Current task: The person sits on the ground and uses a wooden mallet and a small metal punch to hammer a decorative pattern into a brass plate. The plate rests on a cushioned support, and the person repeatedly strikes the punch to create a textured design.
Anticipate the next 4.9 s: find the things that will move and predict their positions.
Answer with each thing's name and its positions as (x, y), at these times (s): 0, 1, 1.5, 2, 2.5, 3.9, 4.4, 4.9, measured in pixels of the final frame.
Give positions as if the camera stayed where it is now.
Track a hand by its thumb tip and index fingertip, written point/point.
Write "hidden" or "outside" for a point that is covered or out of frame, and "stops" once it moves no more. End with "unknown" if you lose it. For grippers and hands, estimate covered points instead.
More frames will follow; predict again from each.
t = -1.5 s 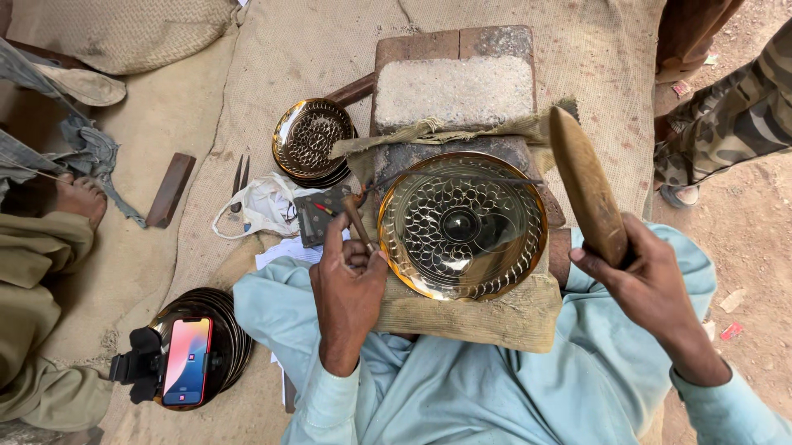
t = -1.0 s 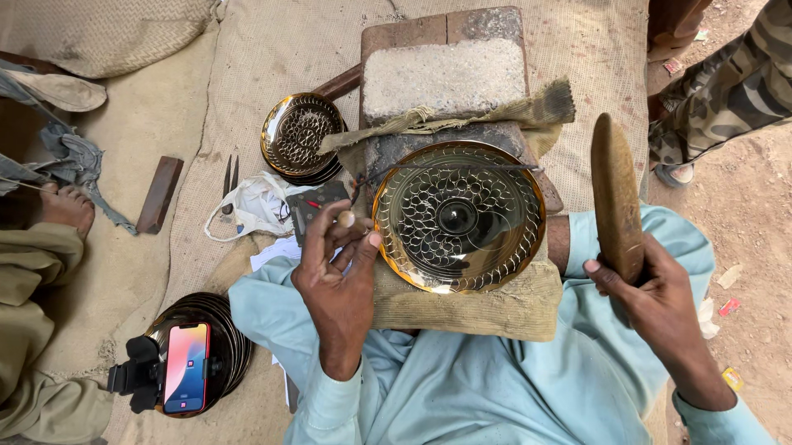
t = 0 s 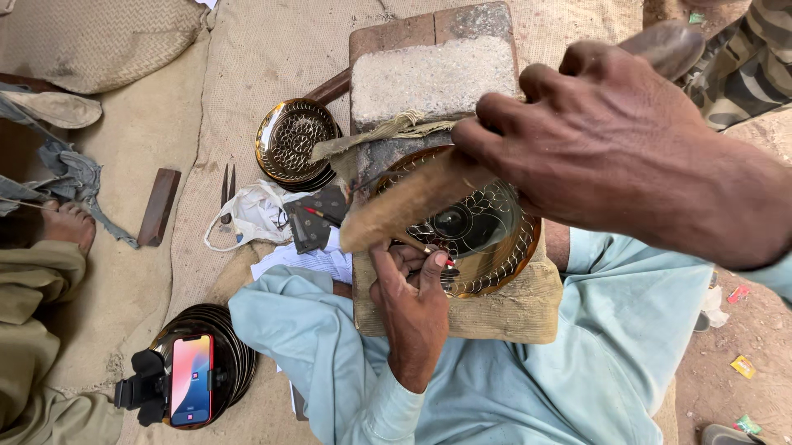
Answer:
wooden mallet: (476, 167) (599, 271) (576, 343) (650, 380) (575, 339) (469, 193) (487, 168) (576, 178)
small metal punch: (416, 244) (509, 253) (510, 302) (515, 301) (515, 292) (410, 237) (425, 226) (478, 226)
left hand: (443, 253)/(400, 228) (479, 271)/(526, 233) (474, 296)/(542, 298) (474, 296)/(540, 294) (471, 281)/(545, 281) (441, 247)/(393, 217) (450, 245)/(412, 204) (466, 253)/(478, 195)
right hand: (527, 172)/(497, 136) (613, 312)/(641, 286) (562, 372)/(595, 362) (555, 388)/(597, 360) (556, 382)/(598, 351) (563, 199)/(531, 138) (580, 174)/(543, 129) (631, 249)/(634, 205)

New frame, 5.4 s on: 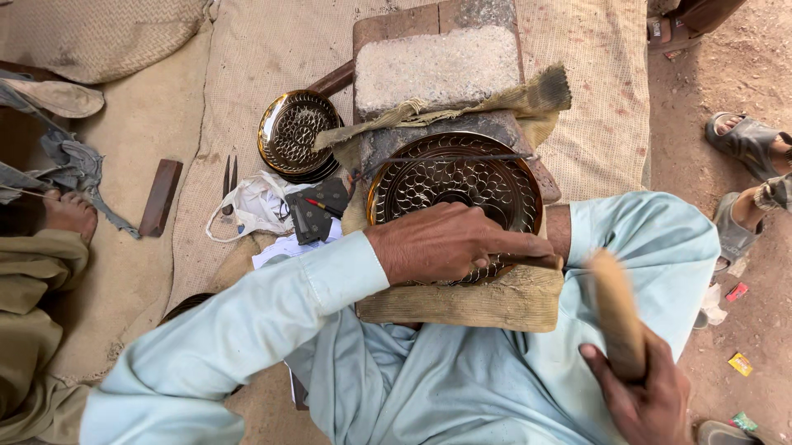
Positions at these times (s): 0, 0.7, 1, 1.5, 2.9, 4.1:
wooden mallet: (618, 316) (680, 344) (593, 317) (602, 281) (419, 119) (681, 244)
small metal punch: (530, 261) (528, 275) (528, 263) (519, 244) (411, 217) (519, 232)
left hand: (488, 258)/(568, 248) (483, 263)/(565, 274) (477, 259)/(554, 247) (482, 255)/(547, 225) (453, 227)/(407, 206) (488, 246)/(538, 208)
right hand: (587, 351)/(626, 326) (585, 352)/(623, 345) (575, 360)/(614, 336) (607, 325)/(639, 295) (548, 166)/(533, 105) (639, 285)/(670, 257)

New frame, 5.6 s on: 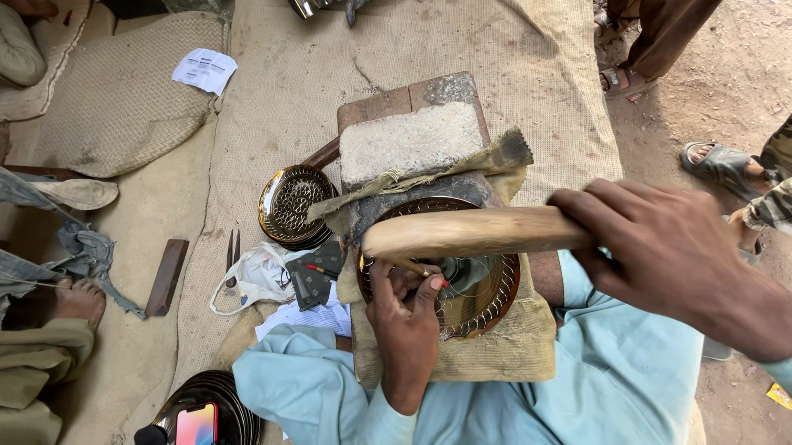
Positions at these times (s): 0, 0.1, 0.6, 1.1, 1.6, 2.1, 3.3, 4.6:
wooden mallet: (489, 231) (459, 227) (449, 223) (534, 214) (589, 268) (659, 262) (514, 230) (516, 191)
small metal punch: (412, 266) (408, 269) (418, 262) (456, 253) (479, 260) (494, 279) (398, 236) (428, 266)
left hand: (441, 273)/(404, 246) (439, 275)/(397, 249) (439, 272)/(411, 241) (449, 276)/(453, 233) (446, 275)/(486, 241) (448, 289)/(501, 265) (422, 268)/(407, 222) (428, 298)/(424, 251)
right hand: (581, 243)/(565, 193) (551, 231)/(529, 183) (531, 223)/(499, 182) (596, 266)/(588, 230) (609, 318)/(624, 278) (598, 300)/(627, 276) (515, 288)/(536, 263) (563, 255)/(555, 218)

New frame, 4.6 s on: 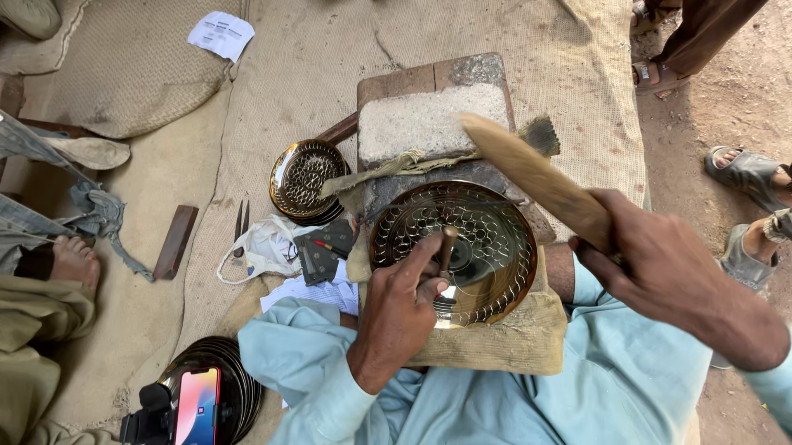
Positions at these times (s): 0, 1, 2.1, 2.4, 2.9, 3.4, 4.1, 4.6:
wooden mallet: (543, 183) (413, 203) (441, 210) (408, 205) (473, 187) (602, 227) (585, 234) (606, 210)
small metal punch: (447, 251) (410, 263) (415, 268) (418, 262) (440, 254) (491, 258) (495, 258) (486, 255)
left hand: (443, 283)/(444, 235) (440, 284)/(391, 245) (449, 280)/(401, 253) (448, 280)/(402, 249) (455, 281)/(431, 232) (475, 284)/(500, 231) (476, 283)/(504, 227) (466, 288)/(485, 234)
right hand: (585, 253)/(581, 214) (512, 205)/(476, 170) (513, 216)/(492, 158) (518, 199)/(484, 165) (561, 222)/(546, 190) (603, 281)/(625, 246) (612, 273)/(626, 242) (604, 277)/(615, 236)

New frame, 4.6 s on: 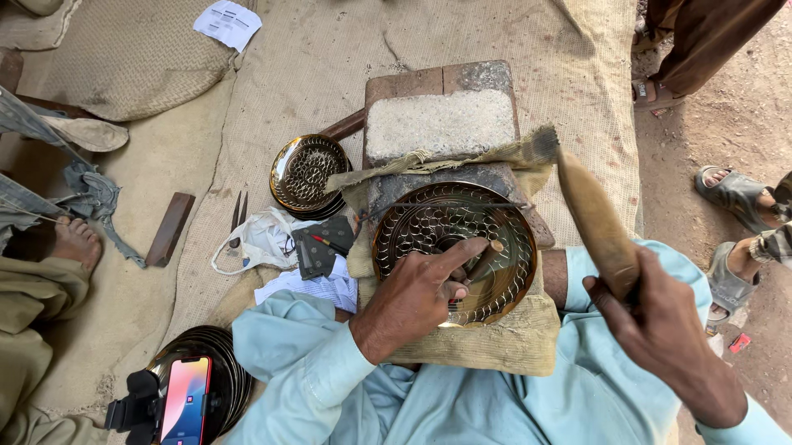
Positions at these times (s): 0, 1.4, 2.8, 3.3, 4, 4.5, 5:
wooden mallet: (598, 225) (490, 201) (523, 182) (554, 220) (565, 197) (447, 194) (448, 224)
small metal punch: (483, 261) (436, 246) (449, 245) (442, 235) (463, 241) (427, 244) (418, 267)
left hand: (460, 291)/(483, 240) (442, 274)/(432, 222) (450, 274)/(443, 226) (452, 263)/(439, 215) (451, 267)/(459, 216) (440, 269)/(419, 225) (439, 276)/(409, 248)
right hand: (592, 289)/(604, 250) (568, 231)/(548, 186) (580, 237)/(574, 210) (598, 271)/(605, 223) (587, 254)/(587, 208) (545, 217)/(528, 166) (525, 237)/(486, 176)

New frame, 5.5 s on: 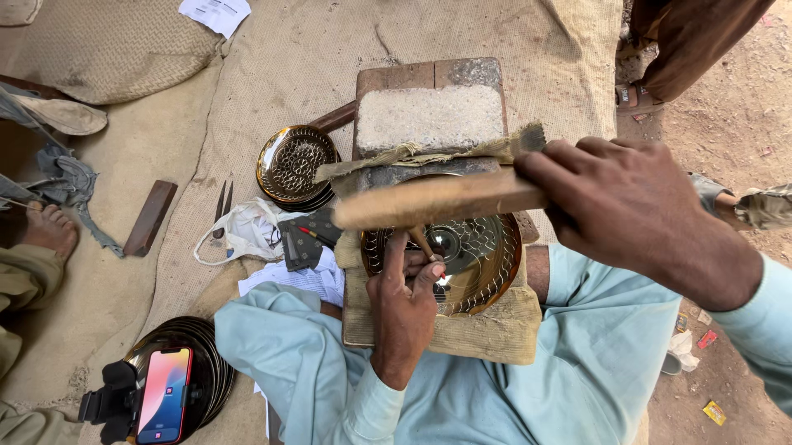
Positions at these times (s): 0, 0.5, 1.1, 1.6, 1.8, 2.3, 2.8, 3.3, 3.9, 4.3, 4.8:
wooden mallet: (452, 199) (561, 208) (563, 310) (548, 218) (509, 203) (454, 202) (420, 176) (408, 171) (492, 209) (536, 246) (547, 271)
small metal punch: (422, 244) (470, 244) (499, 292) (457, 239) (459, 241) (425, 250) (409, 251) (410, 252) (450, 250) (475, 266) (494, 279)
left hand: (442, 263)/(415, 222) (454, 272)/(470, 224) (471, 283)/(529, 279) (454, 268)/(455, 215) (450, 270)/(455, 217) (442, 274)/(418, 229) (439, 273)/(413, 247) (443, 268)/(403, 238) (456, 272)/(445, 226) (465, 284)/(481, 239) (465, 296)/(508, 264)
right hand: (545, 202)/(529, 166) (582, 266)/(596, 242) (577, 325)/(601, 312) (584, 255)/(593, 216) (579, 231)/(572, 192) (546, 205)/(520, 168) (513, 196)/(483, 162) (514, 202)/(485, 163) (578, 225)/(563, 192) (603, 285)/(603, 246) (580, 303)/(599, 269)

